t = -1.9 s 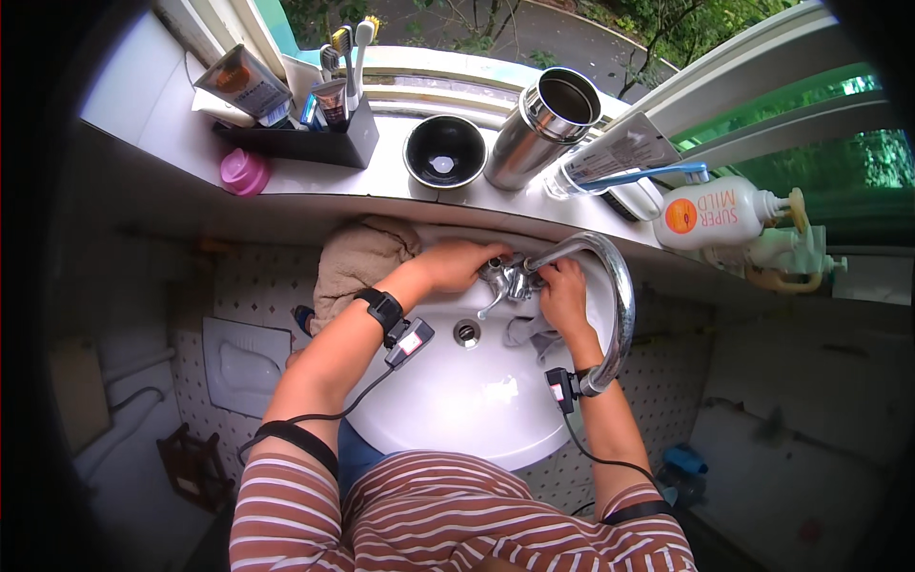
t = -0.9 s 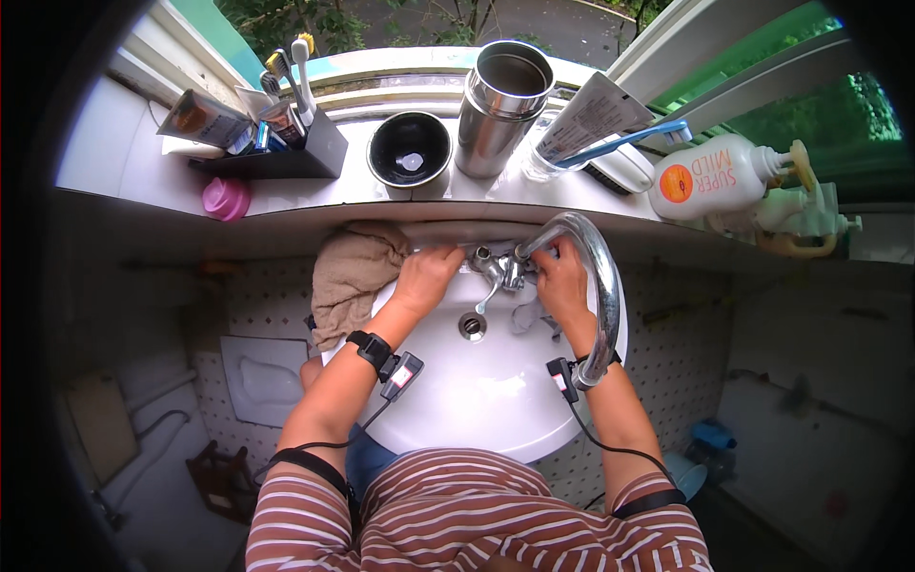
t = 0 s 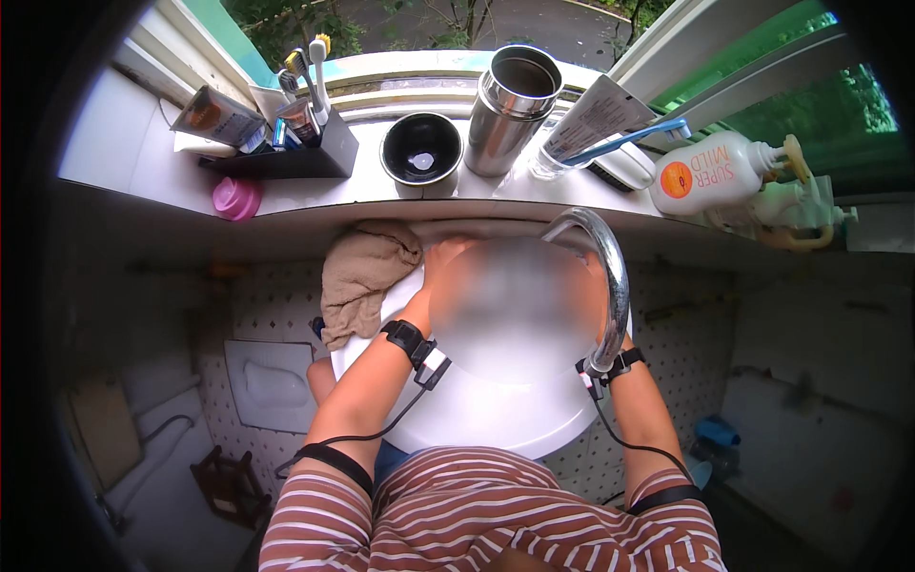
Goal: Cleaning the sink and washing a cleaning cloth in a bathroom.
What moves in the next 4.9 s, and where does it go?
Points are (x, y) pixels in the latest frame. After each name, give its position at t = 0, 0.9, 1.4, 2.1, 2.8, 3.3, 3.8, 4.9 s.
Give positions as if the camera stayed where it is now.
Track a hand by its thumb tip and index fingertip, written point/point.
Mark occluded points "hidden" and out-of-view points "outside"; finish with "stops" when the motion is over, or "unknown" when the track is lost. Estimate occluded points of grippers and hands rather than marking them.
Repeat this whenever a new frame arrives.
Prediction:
gray cleaning cloth: hidden (569, 319) (535, 341) (520, 335) (537, 327) (539, 326) (540, 315) (538, 314)
left hand: (473, 252)/(480, 247) (431, 323)/(437, 310) (388, 372)/(387, 354) (353, 338)/(330, 339) stops
right hand: (572, 275)/(557, 254) (593, 332)/(594, 321) (546, 298)/(549, 280) (517, 330)/(514, 321) (583, 286)/(582, 285) (548, 258)/(546, 254) (571, 263)/(571, 245) (572, 260)/(571, 235)

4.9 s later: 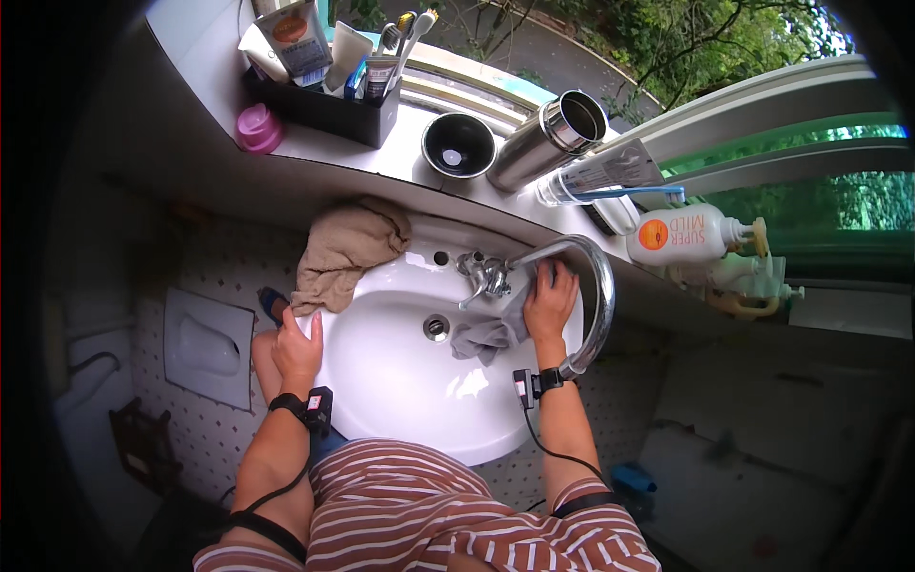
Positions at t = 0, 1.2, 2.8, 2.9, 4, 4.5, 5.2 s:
gray cleaning cloth: (496, 327) (391, 282) (396, 288) (398, 288) (393, 279) (385, 284) (382, 282)
right hand: (538, 285)/(543, 262) (426, 242)/(448, 237) (440, 239)/(477, 238) (440, 239)/(476, 237) (431, 247)/(467, 243) (420, 241)/(458, 230) (418, 244)/(451, 232)

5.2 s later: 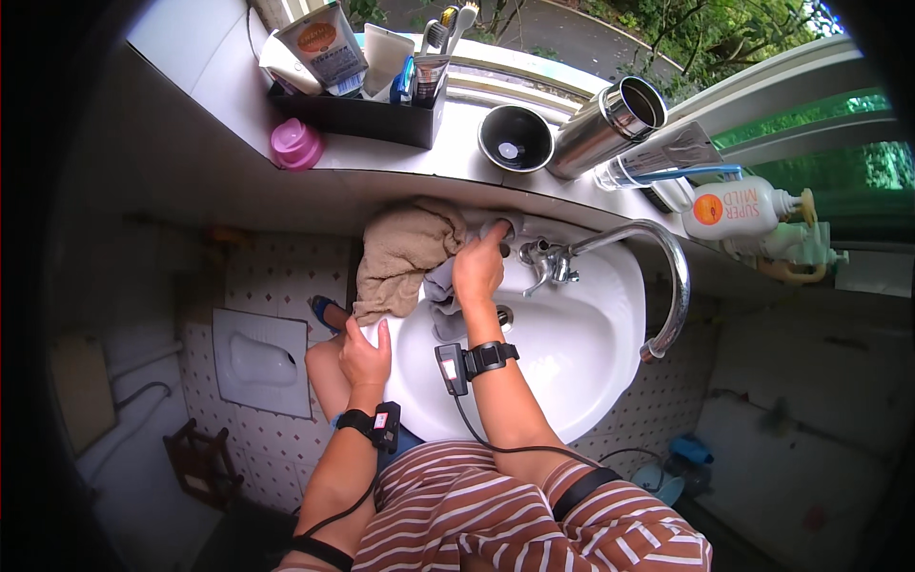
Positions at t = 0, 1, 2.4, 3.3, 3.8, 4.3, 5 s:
right hand: (477, 239)/(508, 223) (477, 236)/(507, 227) (505, 234)/(529, 232) (492, 240)/(518, 226) (499, 237)/(530, 224) (459, 251)/(486, 224) (483, 237)/(509, 234)

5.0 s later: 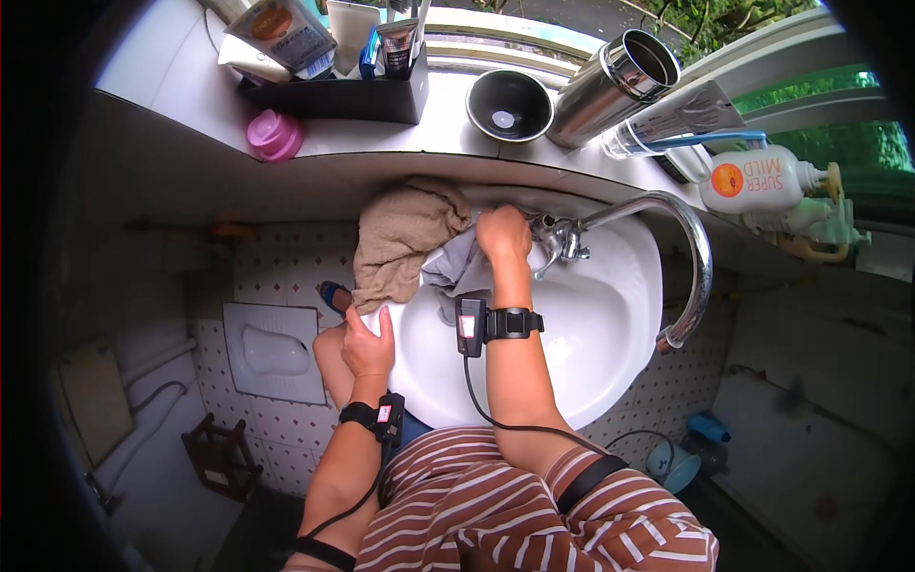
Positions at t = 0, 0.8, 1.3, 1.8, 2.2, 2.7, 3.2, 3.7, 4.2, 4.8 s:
gray cleaning cloth: (453, 262) (446, 267) (456, 267) (459, 285) (462, 297) (466, 304) (482, 300) (503, 303) (501, 304) (511, 312)
right hand: (487, 215)/(514, 210) (475, 221)/(517, 216) (487, 223)/(520, 217) (485, 240)/(521, 216) (489, 269)/(528, 243) (495, 273)/(531, 241) (502, 284)/(529, 251) (538, 271)/(554, 231) (532, 276)/(551, 229) (542, 290)/(549, 241)

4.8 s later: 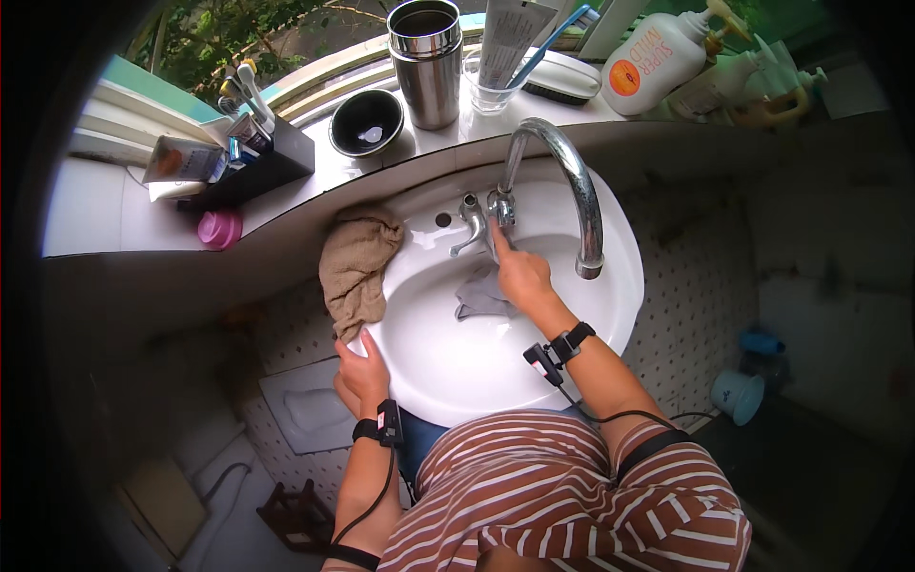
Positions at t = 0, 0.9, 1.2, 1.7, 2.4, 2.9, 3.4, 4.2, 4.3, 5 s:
gray cleaning cloth: (485, 295) (525, 262) (518, 261) (517, 264) (515, 294) (515, 324) (506, 335) (520, 297) (520, 297) (525, 303)
left hand: (362, 331)/(340, 340) (368, 332)/(347, 339) (370, 332)/(348, 338) (371, 332)/(349, 339) (368, 330)/(348, 339) (517, 334)/(519, 314) (508, 329)/(506, 312) (527, 286)/(525, 262) (527, 286)/(524, 262) (524, 276)/(528, 258)
right hand: (507, 263)/(495, 215) (555, 210)/(543, 185) (531, 205)/(522, 191) (530, 201)/(522, 187) (546, 291)/(539, 278) (537, 308)/(517, 286) (514, 205)/(499, 198) (483, 210)/(485, 215) (482, 211)/(485, 215) (541, 260)/(528, 263)

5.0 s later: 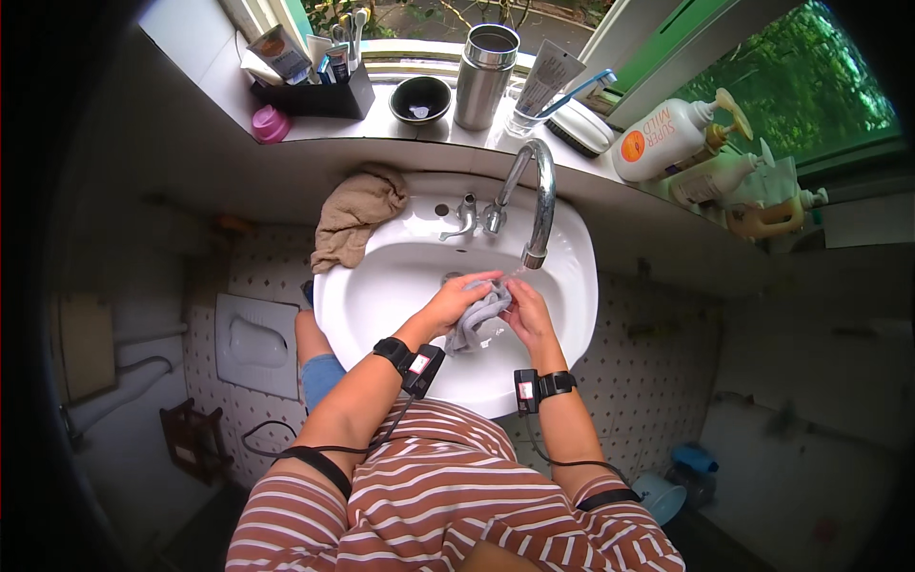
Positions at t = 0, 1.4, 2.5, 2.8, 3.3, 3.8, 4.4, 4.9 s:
gray cleaning cloth: (482, 312) (482, 316) (481, 299) (469, 300) (473, 301) (460, 307) (478, 309) (467, 324)
left hand: (490, 285)/(501, 274) (505, 294)/(504, 298) (475, 295)/(471, 289) (466, 283)/(464, 292) (472, 295)/(461, 291) (471, 276)/(485, 283) (501, 305)/(501, 301) (442, 345)/(447, 339)
right hand: (510, 281)/(499, 281) (517, 276)/(514, 271) (523, 260)/(483, 254) (523, 263)/(491, 261) (516, 264)/(497, 269) (455, 289)/(454, 278) (507, 277)/(499, 284) (485, 313)/(483, 311)

